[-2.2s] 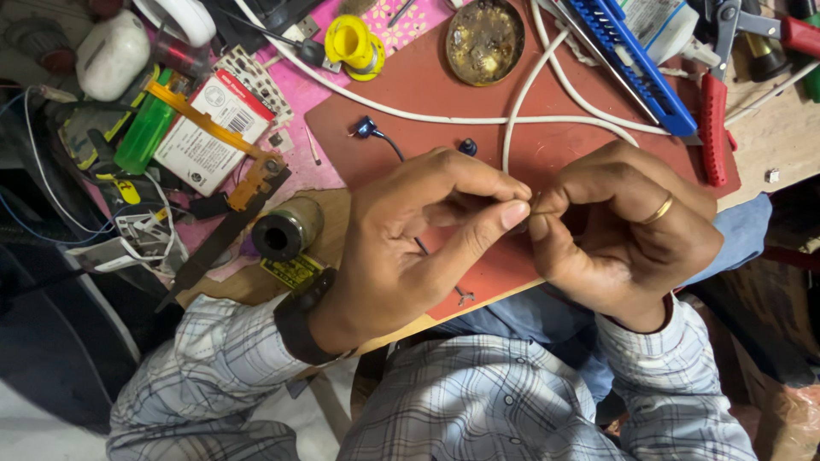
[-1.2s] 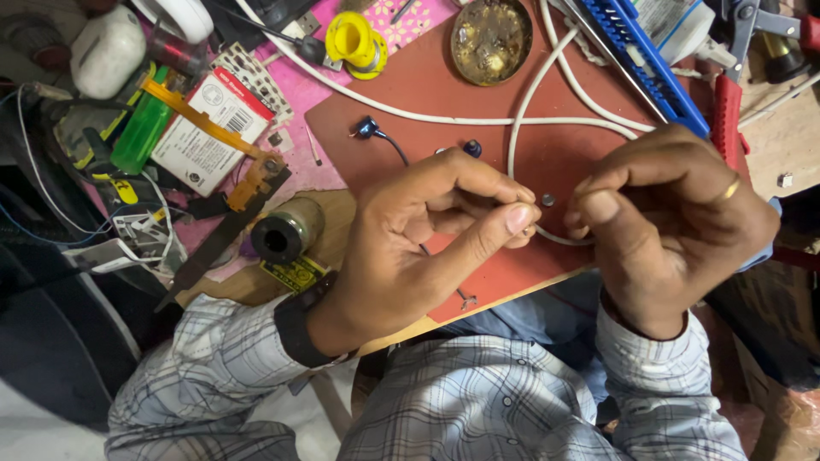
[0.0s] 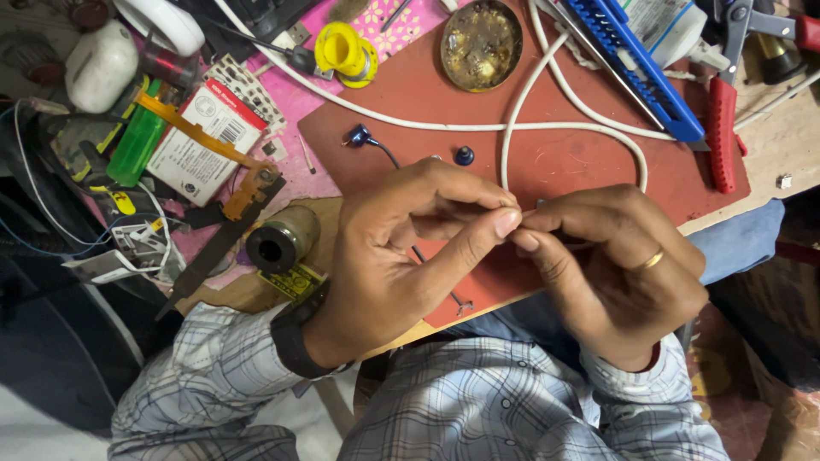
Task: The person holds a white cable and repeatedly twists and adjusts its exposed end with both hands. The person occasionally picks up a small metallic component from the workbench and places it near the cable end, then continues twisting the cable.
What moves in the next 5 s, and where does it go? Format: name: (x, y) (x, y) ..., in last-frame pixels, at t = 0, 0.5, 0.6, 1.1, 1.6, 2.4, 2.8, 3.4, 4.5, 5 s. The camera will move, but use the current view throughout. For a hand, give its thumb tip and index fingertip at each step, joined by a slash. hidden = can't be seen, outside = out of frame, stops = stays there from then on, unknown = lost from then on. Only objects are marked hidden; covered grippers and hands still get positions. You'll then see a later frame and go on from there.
short thin wire piece: (520, 220) (518, 218) (520, 219) (520, 228) (527, 240) (540, 242) (530, 228) (522, 232) (553, 230) hidden
left hand: (498, 224)/(497, 211) (492, 226)/(491, 206) (493, 228)/(491, 208) (494, 235)/(493, 217) (511, 248)/(511, 228) (509, 248)/(524, 231) (497, 242)/(507, 218) (498, 238)/(499, 215) (535, 239)/(546, 223) (493, 232)/(505, 216)
right hand: (527, 224)/(548, 209) (530, 222)/(547, 205) (532, 223)/(549, 206) (526, 230)/(546, 208) (527, 234)/(551, 225) (544, 232)/(565, 223) (551, 229)/(573, 223) (503, 258)/(545, 229) (555, 225)/(579, 220) (532, 219)/(541, 213)

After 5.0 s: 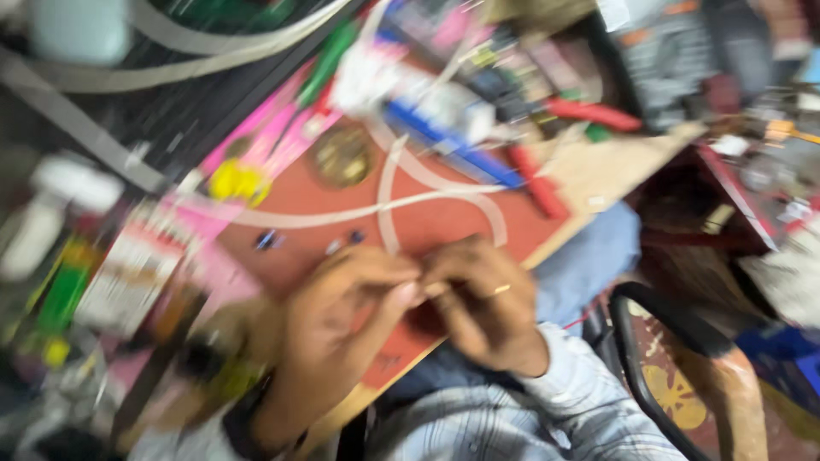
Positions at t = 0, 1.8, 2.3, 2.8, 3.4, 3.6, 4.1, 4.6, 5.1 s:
short thin wire piece: hidden hidden hidden hidden (401, 245) (396, 242) (380, 256) (391, 283) (395, 275)
right hand: (431, 275)/(433, 269) (343, 244)/(326, 209) unknown

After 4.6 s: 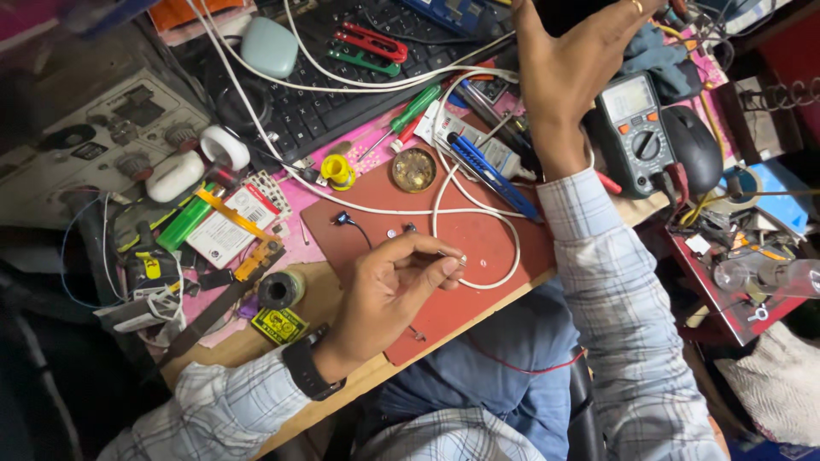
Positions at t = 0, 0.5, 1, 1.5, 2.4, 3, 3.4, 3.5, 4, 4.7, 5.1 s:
short thin wire piece: (460, 261) (457, 256) (447, 243) (451, 242) (458, 255) (454, 255) (450, 256) (451, 256) (453, 260) stops
left hand: (448, 267)/(456, 259) (450, 266)/(456, 256) (441, 258)/(450, 241) (441, 252)/(448, 234) (438, 258)/(446, 242) (436, 258)/(441, 243) (436, 259)/(436, 241) (436, 258)/(435, 242) (437, 263)/(436, 246) stops
right hand: (522, 4)/outside (522, 3)/outside (450, 277)/(461, 231) (458, 255)/(468, 239) (471, 254)/(481, 244) (466, 259)/(475, 248) (471, 258)/(476, 250) (468, 259)/(481, 248) (450, 263)/(469, 248) (460, 266)/(460, 259) (458, 265)/(460, 257)

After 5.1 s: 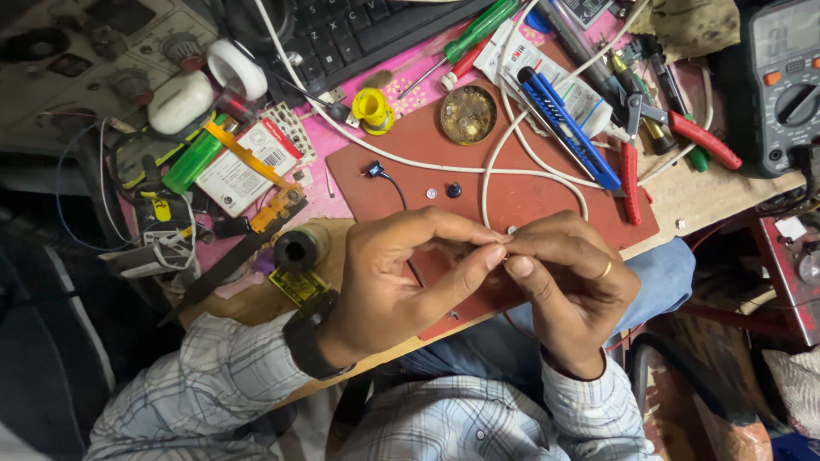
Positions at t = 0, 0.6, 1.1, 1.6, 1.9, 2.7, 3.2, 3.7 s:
short thin wire piece: (505, 247) (503, 247) (505, 248) (478, 237) (463, 234) (431, 228) stops
left hand: (488, 254)/(493, 239) (491, 256)/(491, 240) (492, 255)/(491, 240) (476, 225)/(472, 213) (458, 222)/(443, 217) (513, 325)/(519, 308) (499, 319)/(497, 302) (479, 319)/(479, 309)
right hand: (512, 255)/(516, 244) (511, 251)/(521, 240) (504, 259)/(520, 245) (543, 255)/(558, 247) (651, 265)/(659, 275) (543, 308)/(558, 294) (552, 257)/(565, 246) (537, 268)/(504, 226)

